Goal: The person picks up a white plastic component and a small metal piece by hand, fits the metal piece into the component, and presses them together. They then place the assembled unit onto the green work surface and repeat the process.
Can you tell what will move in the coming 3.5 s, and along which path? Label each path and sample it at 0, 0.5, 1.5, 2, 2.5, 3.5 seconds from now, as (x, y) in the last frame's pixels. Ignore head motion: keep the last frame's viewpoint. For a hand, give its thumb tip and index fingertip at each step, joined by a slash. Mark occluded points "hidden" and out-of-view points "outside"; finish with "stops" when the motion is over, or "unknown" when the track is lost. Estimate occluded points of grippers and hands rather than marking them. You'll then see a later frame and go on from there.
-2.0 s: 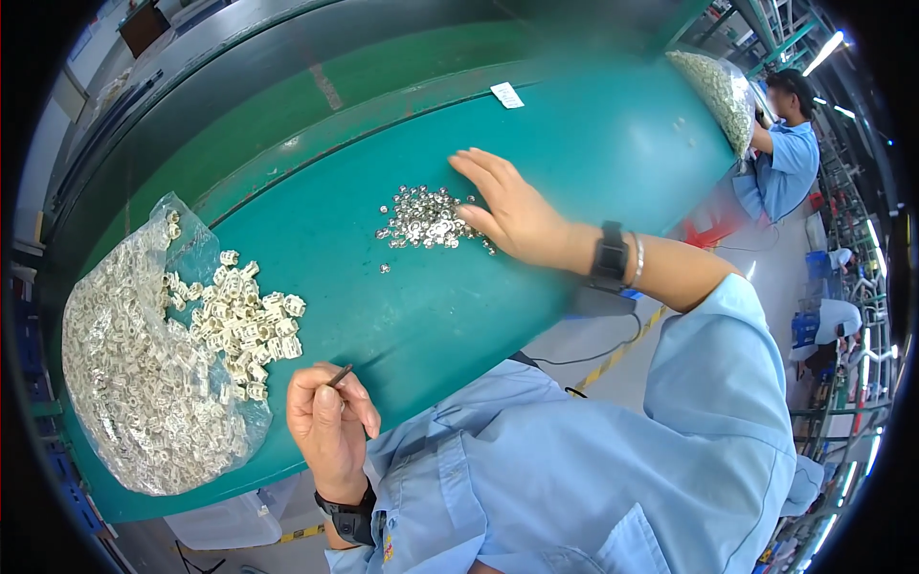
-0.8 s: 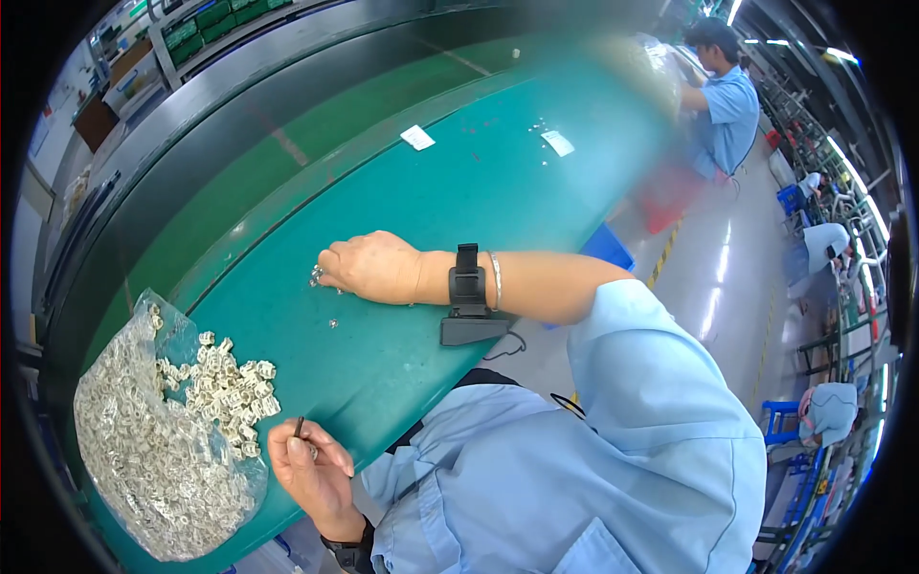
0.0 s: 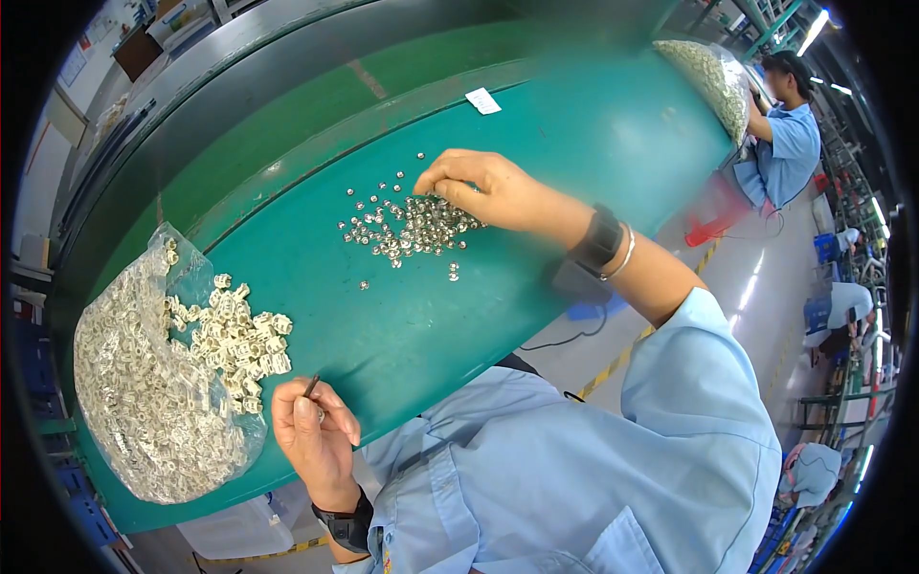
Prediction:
pile of small metal discs: (416, 225) (396, 221) (433, 219) stops
right hand: (436, 192)/(422, 190) (395, 235)/(410, 206) (498, 166)/(484, 162) (527, 176)/(526, 171) (537, 208)/(511, 189) (530, 257)/(496, 251)

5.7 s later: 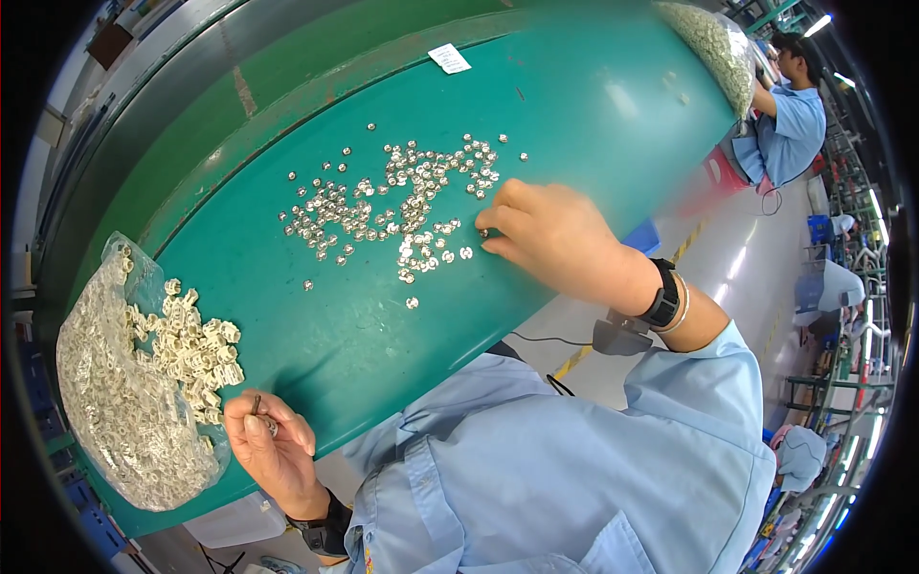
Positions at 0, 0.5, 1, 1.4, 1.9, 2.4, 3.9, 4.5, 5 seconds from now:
thin black rod tool: hidden (251, 408) (253, 405) (253, 405) (256, 399) (432, 389) (503, 244) (475, 249) (483, 241)
white plastic component: hidden (268, 428) (268, 426) (267, 425) (274, 425) hidden (335, 394) (344, 404) (345, 397)
right hand: (494, 245)/(485, 227) (537, 206)/(494, 171) (539, 196)/(506, 157) (550, 159)/(537, 146) (539, 190)/(527, 173) (435, 405)/(410, 387) (518, 245)/(513, 230) (491, 254)/(487, 241) (478, 252)/(476, 240)

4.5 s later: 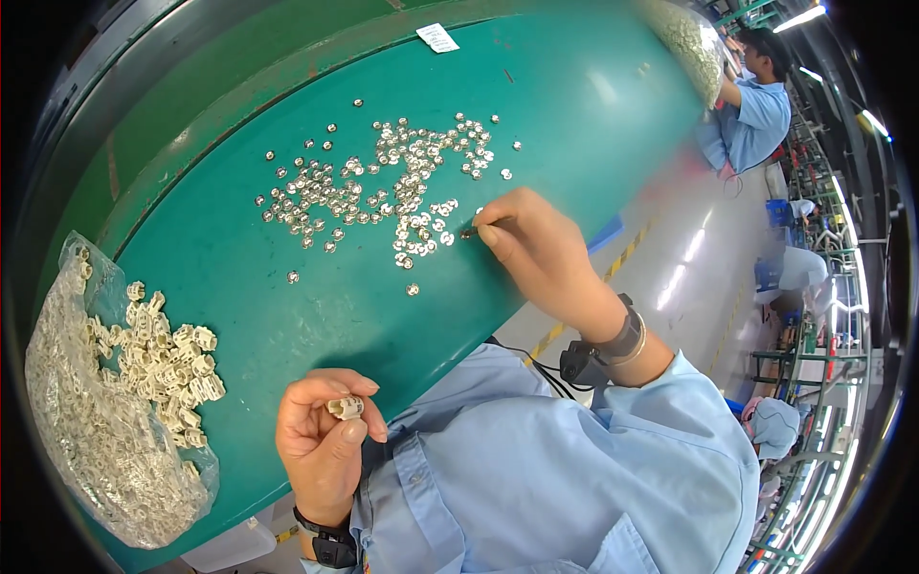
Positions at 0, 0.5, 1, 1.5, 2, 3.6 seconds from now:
thin black rod tool: (471, 231) (479, 222) (461, 235) (386, 348) (365, 354) (367, 347)
white plastic component: (346, 409) (347, 401) (349, 369) (353, 349) stops
small metal disc: (465, 234) (464, 234) (450, 239) (375, 362) (351, 367) (354, 364)
left hand: (356, 424)/(338, 390) (362, 412)/(338, 376) (362, 380)/(334, 349) (372, 355)/(343, 340) (370, 353)/(345, 339) (372, 351)/(350, 333)
right hand: (488, 235)/(483, 222) (474, 234)/(472, 221) (476, 235)/(471, 225) (404, 343)/(397, 330) (382, 354)/(370, 342) (383, 351)/(371, 338)

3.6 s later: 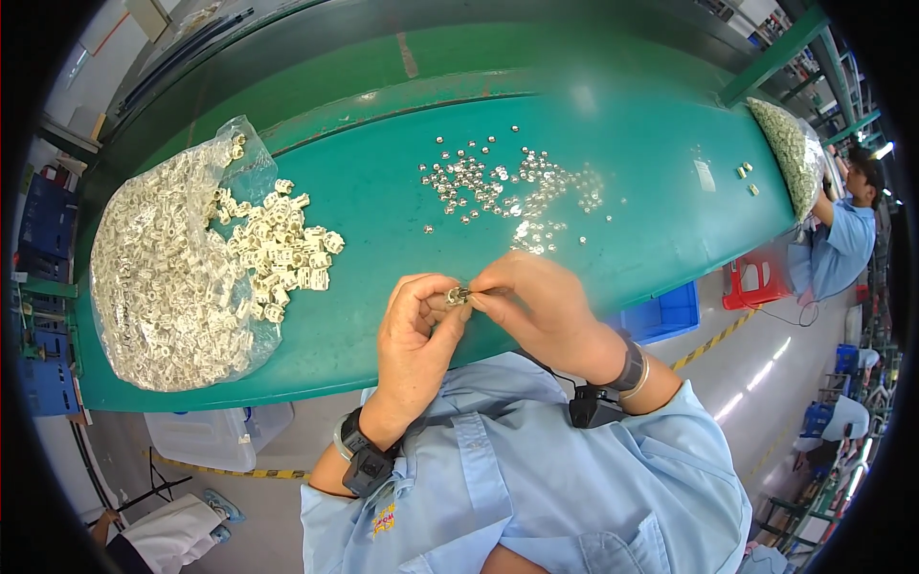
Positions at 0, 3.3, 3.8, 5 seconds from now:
thin black rod tool: (470, 293) (468, 292) (460, 296) (508, 292)
white plastic component: (457, 297) (458, 296) (451, 301) (402, 56)
left hand: (465, 309)/(456, 286) (465, 310)/(457, 286) (463, 313)/(454, 288) (392, 67)/(390, 54)
right hand: (479, 302)/(477, 286) (481, 297)/(476, 285) (472, 301)/(467, 289) (503, 302)/(499, 289)

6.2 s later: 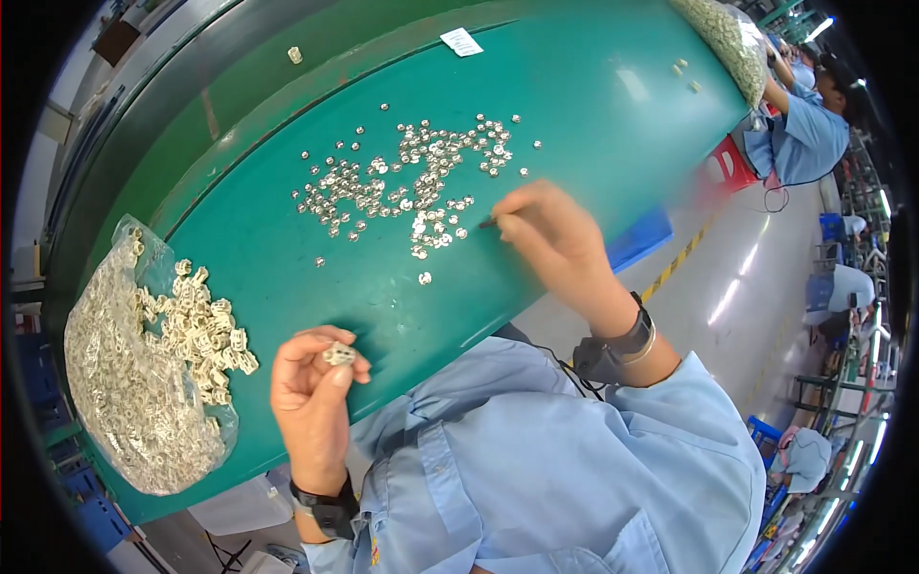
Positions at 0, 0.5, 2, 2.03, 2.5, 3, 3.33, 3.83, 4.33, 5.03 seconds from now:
thin black rod tool: (490, 222) (463, 209) (355, 331) (355, 331) (355, 331) (359, 328) (361, 329) stops
white plastic component: (339, 354) (347, 352) (357, 326) stops
small metal disc: (452, 218) (453, 209) (347, 336) stops
left hand: (337, 369)/(324, 340) (353, 365)/(336, 335) (377, 336)/(349, 312) stops
right hand: (507, 222)/(500, 209) (474, 221)/(469, 209) (387, 331)/(361, 328) (387, 331)/(361, 328) (381, 329)/(360, 324) (382, 329)/(361, 323) stops

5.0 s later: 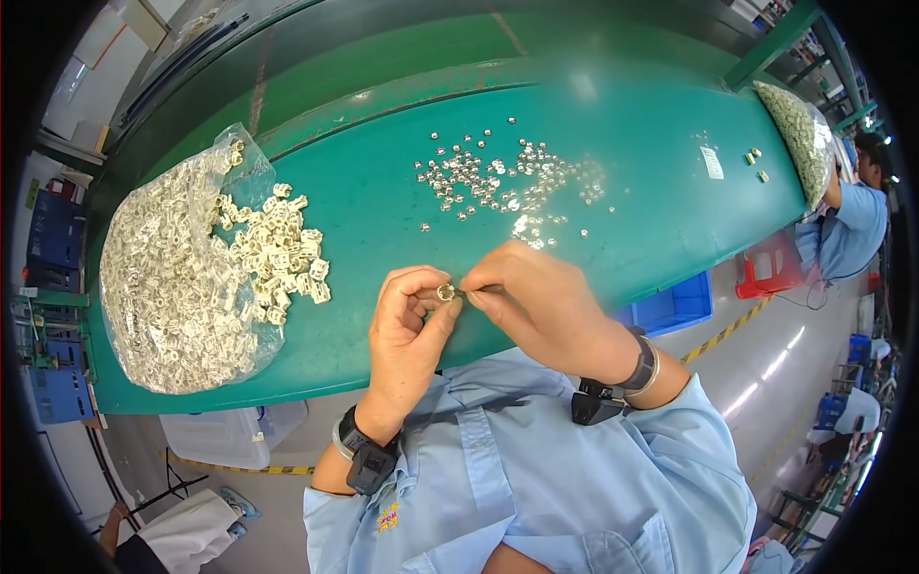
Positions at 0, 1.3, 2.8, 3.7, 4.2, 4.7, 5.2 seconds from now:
thin black rod tool: (462, 290) (479, 285) (454, 298) (489, 296) (507, 295) (509, 303) (516, 300)
white plastic component: (445, 293) (453, 292) (459, 294) (460, 295) (398, 143) (351, 63) (395, 56)
left hand: (455, 305)/(443, 279) (449, 305)/(439, 281) (447, 312)/(442, 284) (455, 308)/(445, 285) (379, 173)/(369, 147) (352, 75)/(350, 66) (311, 217)/(321, 203)
right hand: (478, 299)/(473, 285) (487, 296)/(475, 281) (471, 317)/(471, 300) (474, 323)/(466, 303) (520, 302)/(515, 291) (519, 312)/(512, 298) (525, 304)/(517, 296)

